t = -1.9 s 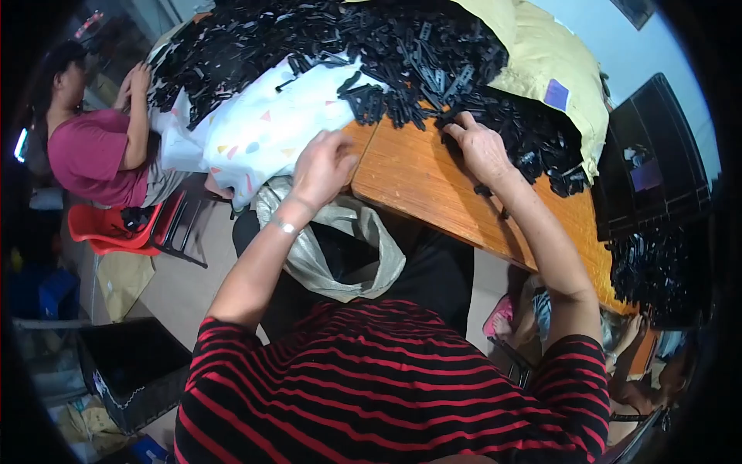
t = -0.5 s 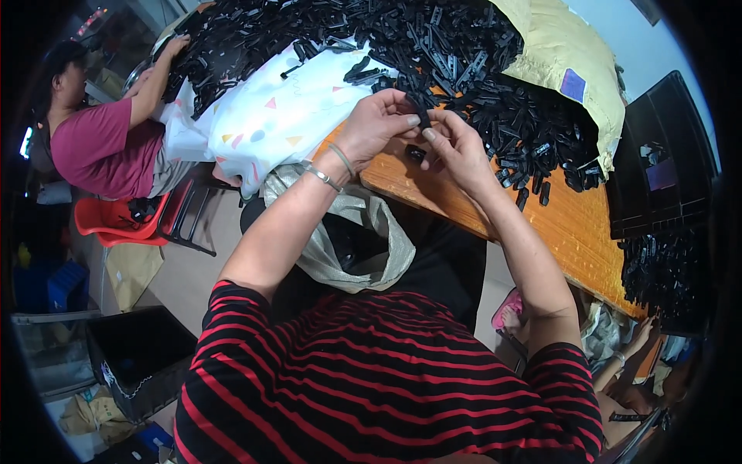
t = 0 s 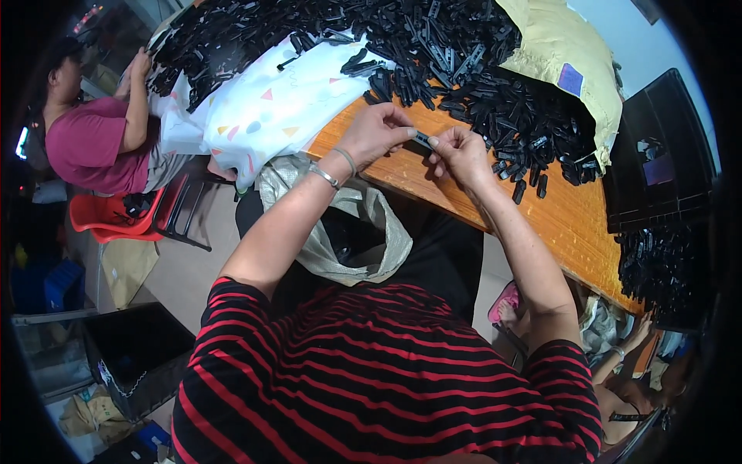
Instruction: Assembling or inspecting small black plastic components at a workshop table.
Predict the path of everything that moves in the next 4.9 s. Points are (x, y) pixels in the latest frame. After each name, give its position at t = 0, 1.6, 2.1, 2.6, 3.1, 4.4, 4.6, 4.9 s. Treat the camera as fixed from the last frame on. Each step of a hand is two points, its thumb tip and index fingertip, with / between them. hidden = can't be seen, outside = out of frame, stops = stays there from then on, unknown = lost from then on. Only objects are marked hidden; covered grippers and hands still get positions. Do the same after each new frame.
long black plastic clip piece: (422, 139) (434, 156) (420, 133) (419, 137) (422, 136) (390, 184) (354, 218) hidden
left hand: (414, 133)/(409, 127) (403, 143)/(399, 134) (410, 132)/(404, 129) (407, 134)/(399, 135) (410, 130)/(402, 131) (387, 191)/(386, 188) (354, 216)/(356, 202) (363, 148)/(364, 137)
right hand: (431, 138)/(435, 145) (445, 156)/(450, 164) (426, 124)/(434, 129) (424, 128)/(432, 133) (428, 130)/(436, 138) (433, 145)/(439, 150) (457, 123)/(461, 117) (466, 117)/(463, 110)

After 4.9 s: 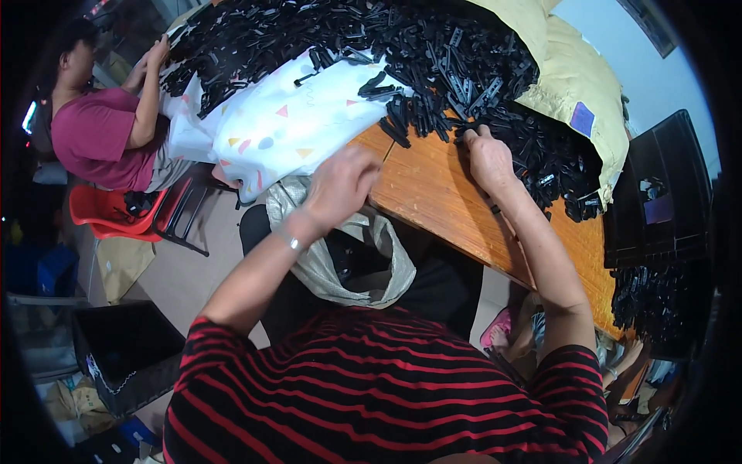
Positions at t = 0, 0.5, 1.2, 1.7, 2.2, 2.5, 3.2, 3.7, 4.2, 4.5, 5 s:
short black plastic clip piece: (464, 137) (439, 172) (427, 175) (426, 178) hidden hidden hidden hidden hidden hidden hidden
long black plastic clip piece: (394, 133) (397, 143) (434, 167) (431, 171) (414, 198) hidden hidden hidden hidden hidden hidden
short black plastic clip piece: hidden hidden hidden hidden hidden (464, 146) (425, 169) (430, 174) (428, 174) hidden hidden
long black plastic clip piece: hidden hidden hidden hidden hidden (395, 121) (410, 142) (434, 166) (430, 168) (432, 166) hidden
left hand: (375, 175)/(377, 165) (388, 143)/(387, 135) (428, 157)/(423, 153) (425, 158)/(414, 155) (408, 183)/(396, 178) (378, 145)/(378, 138) (401, 146)/(396, 138) (431, 158)/(425, 157) (426, 160)/(412, 158) (424, 159)/(408, 157) (346, 252)/(341, 247)
right hand: (476, 149)/(474, 142) (443, 165)/(443, 162) (443, 162)/(445, 164) (437, 169)/(442, 178) (425, 197)/(431, 203) (455, 160)/(461, 153) (430, 177)/(436, 167) (445, 159)/(446, 163) (438, 161)/(446, 171) (434, 162)/(443, 176) (508, 229)/(517, 211)

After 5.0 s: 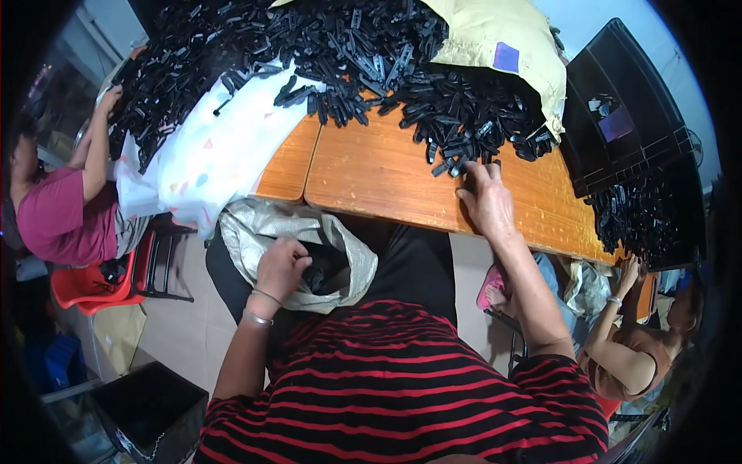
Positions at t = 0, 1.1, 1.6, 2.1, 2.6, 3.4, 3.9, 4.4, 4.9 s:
short black plastic clip piece: (468, 180) (376, 156) (374, 169) (358, 160) (356, 158) (357, 149) (355, 156) (355, 158) hidden
long black plastic clip piece: hidden (323, 116) (332, 142) (358, 143) (360, 149) (360, 173) (353, 146) (358, 149) (369, 152)
left hand: (309, 259)/(302, 255) (315, 114)/(321, 108) (329, 143)/(325, 135) (350, 146)/(346, 141) (350, 141)/(342, 145) (349, 147)/(352, 140) (341, 154)/(346, 140) (346, 146)/(341, 147) (351, 146)/(344, 148)
right hand: (460, 189)/(465, 169) (371, 151)/(369, 147) (389, 160)/(380, 151) (364, 144)/(362, 131) (370, 143)/(376, 148) (376, 163)/(382, 168) (369, 139)/(375, 145) (364, 143)/(373, 147) (373, 146)/(382, 150)

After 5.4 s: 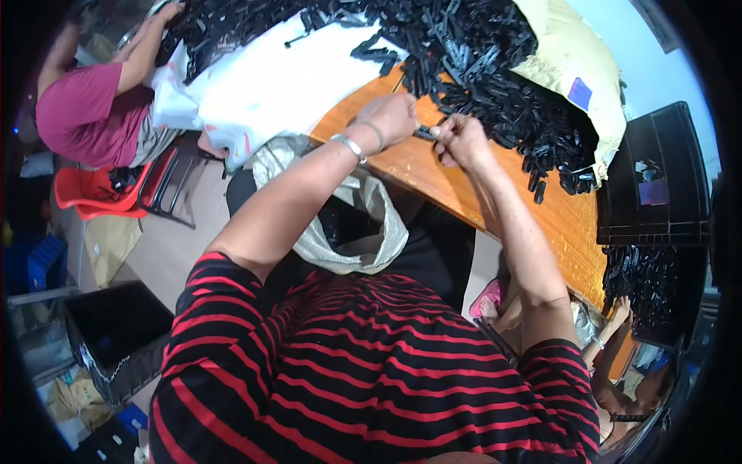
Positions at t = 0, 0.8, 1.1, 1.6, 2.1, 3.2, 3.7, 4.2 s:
short black plastic clip piece: hidden (447, 117) (434, 137) (422, 137) (419, 141) hidden hidden hidden
long black plastic clip piece: hidden hidden (411, 84) (430, 104) (424, 133) hidden hidden hidden
short black plastic clip piece: hidden hidden hidden hidden hidden (445, 112) (428, 131) (427, 139)
long black plastic clip piece: hidden hidden hidden hidden hidden (418, 89) (425, 104) (434, 130)
left hand: (415, 124)/(407, 120) (391, 124)/(395, 115) (403, 88)/(408, 85) (427, 111)/(429, 95) (417, 123)/(410, 120) (411, 89)/(418, 86) (424, 105)/(421, 97) (427, 119)/(421, 120)
right hand: (432, 129)/(440, 136) (452, 128)/(453, 117) (429, 138)/(433, 130) (437, 103)/(436, 108) (433, 130)/(436, 139) (449, 117)/(453, 112) (432, 127)/(444, 122) (449, 126)/(446, 132)

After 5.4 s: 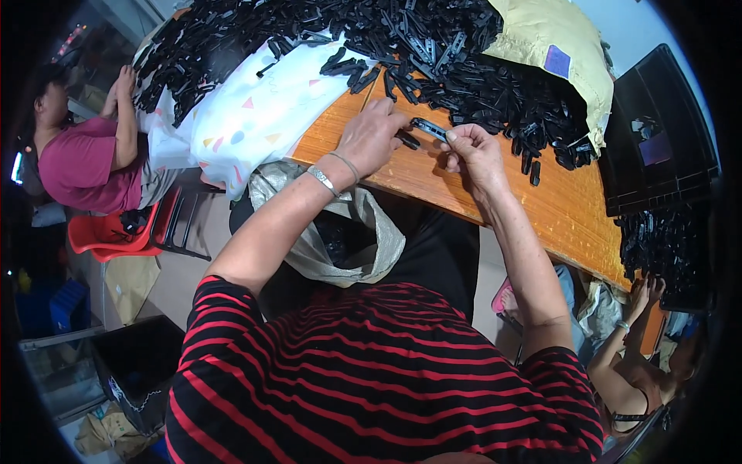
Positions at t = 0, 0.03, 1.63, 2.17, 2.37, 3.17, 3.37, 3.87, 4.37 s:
long black plastic clip piece: (430, 129) (428, 129) (417, 131) (328, 217) hidden hidden hidden hidden hidden
short black plastic clip piece: hidden hidden hidden (466, 130) (461, 130) (413, 136) (414, 139) stops
long black plastic clip piece: hidden hidden hidden (388, 87) (388, 87) (387, 91) (394, 117) (407, 131) (419, 133)
left hand: (395, 137)/(406, 123) (394, 137)/(405, 121) (406, 123)/(398, 124) (332, 219)/(329, 213) (349, 223)/(346, 216) (388, 100)/(386, 95) (395, 111)/(389, 108) (405, 127)/(396, 112) (411, 126)/(403, 124)
right hand: (449, 130)/(449, 133) (447, 130)/(446, 133) (419, 131)/(428, 138) (455, 150)/(456, 148) (465, 138)/(469, 128) (420, 137)/(420, 129) (429, 137)/(430, 129) (433, 134)/(432, 128) (430, 129)/(435, 139)

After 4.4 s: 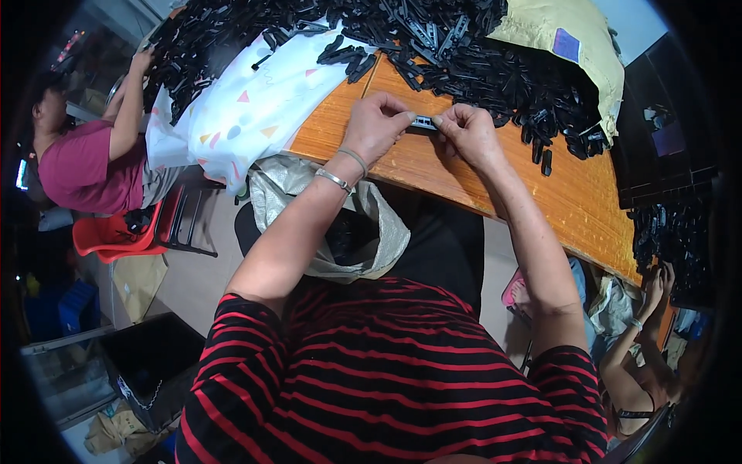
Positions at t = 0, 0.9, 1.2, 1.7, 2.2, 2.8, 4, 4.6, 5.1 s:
long black plastic clip piece: (423, 122) (398, 167) hidden hidden hidden hidden hidden hidden hidden
short black plastic clip piece: hidden hidden (486, 121) (424, 115) (421, 120) (416, 126) hidden hidden hidden
long black plastic clip piece: hidden (363, 69) (363, 69) (369, 68) (412, 98) (420, 119) hidden hidden hidden
short black plastic clip piece: hidden hidden hidden hidden hidden hidden (454, 92) (411, 131) (411, 134)
long black plastic clip piece: hidden hidden hidden hidden hidden hidden (412, 80) (418, 91) (416, 124)
left hand: (413, 114)/(406, 112) (382, 157)/(372, 155) (332, 155)/(328, 154) (365, 75)/(361, 69) (404, 97)/(404, 91) (410, 108)/(404, 109) (401, 81)/(408, 75) (401, 93)/(398, 86) (407, 114)/(401, 114)
right hand: (434, 116)/(440, 128) (426, 161)/(433, 160) (492, 139)/(487, 131) (421, 116)/(428, 115) (420, 96)/(414, 99) (428, 113)/(438, 123) (454, 99)/(456, 89) (434, 104)/(438, 90) (427, 121)/(433, 127)

